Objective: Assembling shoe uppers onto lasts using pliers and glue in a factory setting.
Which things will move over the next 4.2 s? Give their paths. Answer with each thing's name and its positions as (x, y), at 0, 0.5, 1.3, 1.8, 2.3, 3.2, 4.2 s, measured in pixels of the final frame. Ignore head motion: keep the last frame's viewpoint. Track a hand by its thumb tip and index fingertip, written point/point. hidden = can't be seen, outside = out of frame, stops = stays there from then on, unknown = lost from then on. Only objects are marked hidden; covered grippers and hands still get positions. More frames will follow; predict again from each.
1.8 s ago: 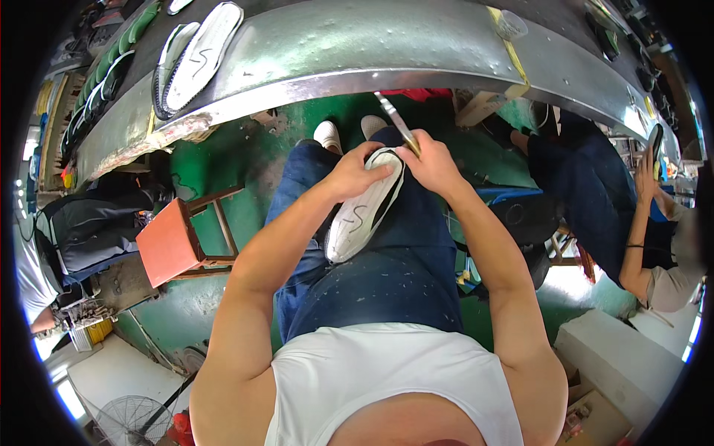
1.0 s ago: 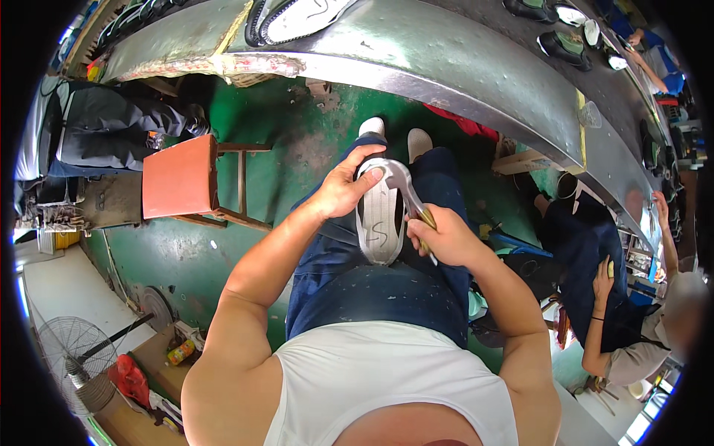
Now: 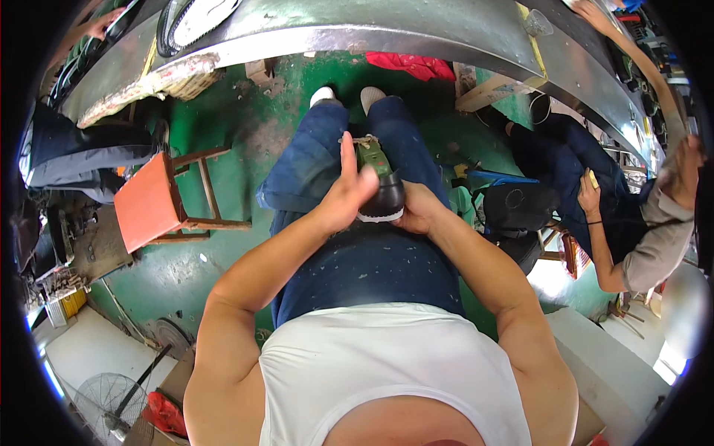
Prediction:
metal lasting pliers: hidden hidden (378, 215) (378, 215) (396, 230) (387, 189) (408, 169)
black shoe on green last with white insole: (377, 181) (381, 185) (375, 147) (369, 134) (361, 112) (375, 175) (382, 172)
left hand: (382, 180)/(357, 135) (354, 155)/(351, 133) (370, 171)/(362, 114) (373, 161)/(367, 109) (367, 117)/(335, 84) (356, 199)/(366, 159) (369, 177)/(378, 150)
right hand: (394, 172)/(377, 181) (398, 183)/(382, 195) (385, 177)/(381, 111) (371, 160)/(376, 107) (415, 250)/(419, 219) (410, 207)/(404, 179) (422, 196)/(423, 186)

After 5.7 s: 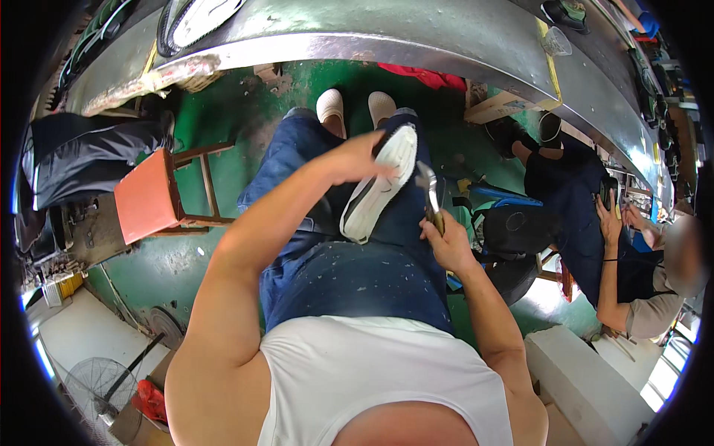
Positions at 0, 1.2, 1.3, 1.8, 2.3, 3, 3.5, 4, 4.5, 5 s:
metal lasting pliers: (432, 198) (447, 209) (451, 210) (452, 220) (437, 209) (385, 179) (399, 179) (436, 169) (413, 139) (401, 199)
black shoe on green last with white insole: (377, 184) (397, 194) (398, 195) (398, 202) (393, 189) (373, 191) (378, 182) stops
left hand: (396, 163)/(389, 138) (370, 205)/(373, 176) (366, 208)/(365, 179) (370, 203)/(365, 190) (354, 167)/(368, 145) (359, 158)/(375, 164) (377, 148)/(368, 153) (389, 153)/(377, 154) (400, 156)/(385, 155) (401, 159)/(388, 157)
right hand: (428, 224)/(428, 216) (454, 241)/(451, 237) (457, 242)/(453, 234) (459, 251)/(453, 241) (448, 242)/(451, 239) (398, 201)/(409, 200) (392, 200)/(392, 212) (442, 194)/(434, 198) (421, 168)/(431, 179) (428, 221)/(422, 193)

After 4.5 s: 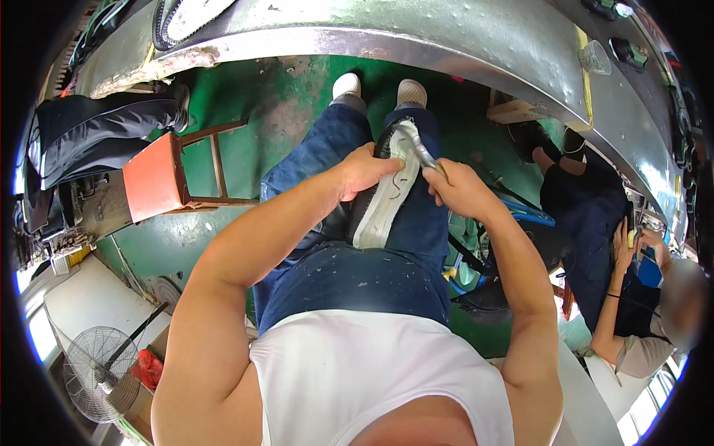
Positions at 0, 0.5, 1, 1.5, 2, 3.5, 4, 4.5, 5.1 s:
metal lasting pliers: (422, 152) (402, 215) (411, 207) (411, 244) (424, 205) (397, 270) stops
black shoe on green last with white insole: (384, 187) (388, 188) (388, 182) (396, 189) (393, 187) (407, 100) (395, 108) (408, 126) (385, 180)
left hand: (408, 164)/(394, 157) (409, 167)/(397, 160) (396, 182)/(391, 153) (397, 192)/(383, 145) (385, 210)/(364, 160) (358, 43)/(429, 49) (346, 55)/(420, 59) (351, 128)/(410, 112) (370, 147)/(396, 157)
right hand: (429, 179)/(439, 190) (430, 236)/(428, 206) (420, 215)/(422, 204) (417, 264)/(424, 260) (420, 232)/(427, 239) (391, 209)/(473, 101) (387, 181)/(444, 109) (458, 160)/(434, 112) (391, 155)/(376, 159)

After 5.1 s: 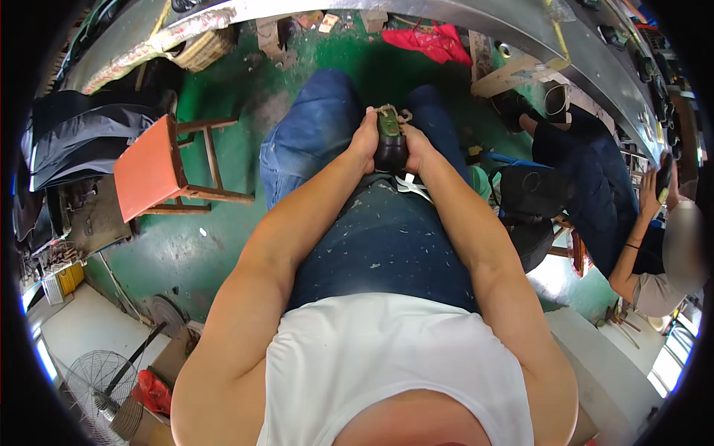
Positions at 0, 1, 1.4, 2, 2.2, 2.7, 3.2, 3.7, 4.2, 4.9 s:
metal lasting pliers: (413, 188) (413, 188) (432, 196) (424, 195) (429, 151) (388, 119) (382, 116) (411, 171) hidden hidden
black shoe on green last with white insole: (389, 140) (428, 133) (360, 142) (353, 142) (355, 142) (360, 143) (362, 145) (351, 136) (395, 160) (450, 148)
left hand: (372, 109)/(398, 118) (409, 159)/(450, 98) (366, 100)/(358, 66) (346, 97)/(340, 72) (349, 97)/(344, 71) (350, 106)/(349, 75) (353, 108)/(352, 76) (341, 103)/(341, 71) (400, 190)/(388, 124) (421, 185)/(426, 112)
right hand: (392, 116)/(378, 121) (436, 114)/(415, 123) (450, 223)/(447, 199) (441, 220)/(444, 194) (436, 193)/(425, 178) (388, 142)/(381, 142) (390, 146)/(396, 139) (421, 193)/(415, 167) (413, 115)/(376, 122) (485, 119)/(454, 110)

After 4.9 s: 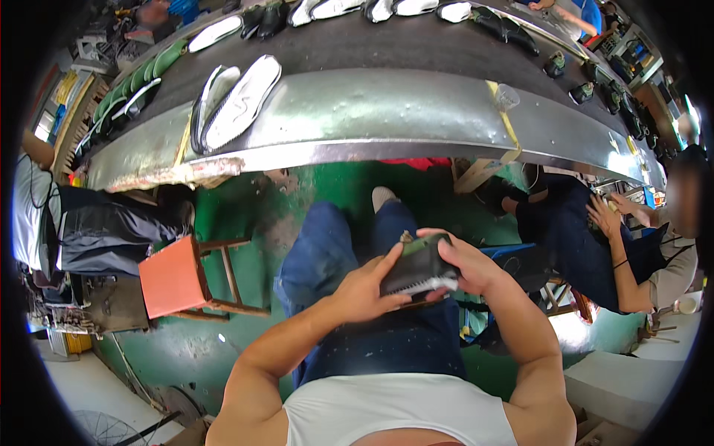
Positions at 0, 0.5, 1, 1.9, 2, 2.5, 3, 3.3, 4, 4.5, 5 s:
metal lasting pliers: hidden (402, 186) (402, 186) (402, 186) (402, 186) (391, 278) (427, 261) (370, 279) (349, 263) (383, 246) (384, 246)
black shoe on green last with white insole: (418, 268) (500, 50) (527, 66) stops
black shoe on green last with white insole: (337, 8) (337, 8) (337, 8) (346, 68) (321, 83) (325, 114) (365, 257) (355, 267) (365, 266) (371, 265) (374, 260)
black shoe on green last with white insole: (379, 9) (379, 9) (379, 9) (320, 48) (298, 65) (282, 90) stops
left hand: (401, 299)/(397, 242) (352, 68)/(337, 57) (333, 13)/(321, 10) (331, 57)/(303, 71) (300, 87)/(277, 96) (369, 83)/(351, 67) (366, 236)/(353, 196) (346, 244)/(342, 214) (353, 235)/(356, 210) (367, 231)/(372, 210) (371, 225)/(369, 205)
right hand: (437, 243)/(418, 236) (533, 49)/(524, 46) (520, 85)/(538, 77) (540, 90)/(546, 89) (507, 117)/(510, 110) (413, 301)/(406, 277) (433, 296)/(425, 285) (414, 305)/(408, 282) (400, 278)/(388, 282) (407, 269)/(405, 272) (411, 282)/(416, 265)

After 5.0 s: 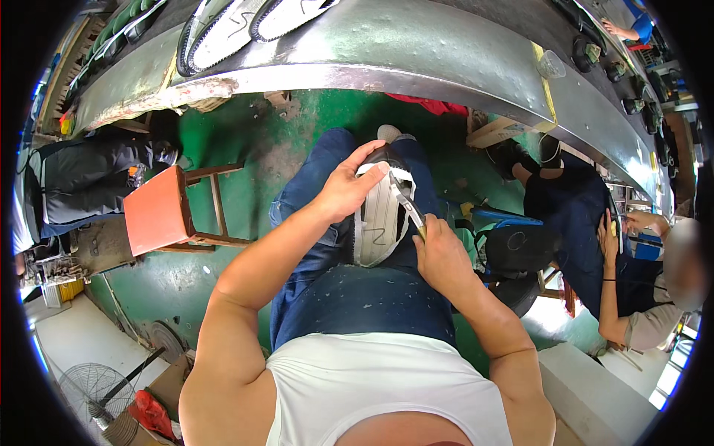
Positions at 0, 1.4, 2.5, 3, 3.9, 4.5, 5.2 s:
metal lasting pliers: (408, 206) (456, 210) (440, 217) (396, 240) (427, 201) (455, 241) (423, 213)
black shoe on green last with white insole: (382, 210) (416, 240) (392, 217) (395, 212) (406, 212) (402, 203) (402, 212)
left hand: (385, 170)/(385, 145) (400, 270)/(423, 194) (375, 239)/(392, 198) (367, 200)/(372, 197) (396, 230)/(406, 198) (367, 227)/(381, 171) (388, 212)/(384, 201)
right hand: (418, 240)/(426, 222) (416, 277)/(438, 209) (428, 238)/(437, 221) (414, 259)/(420, 249) (428, 217)/(436, 215) (434, 262)/(438, 253) (431, 239)/(438, 225)

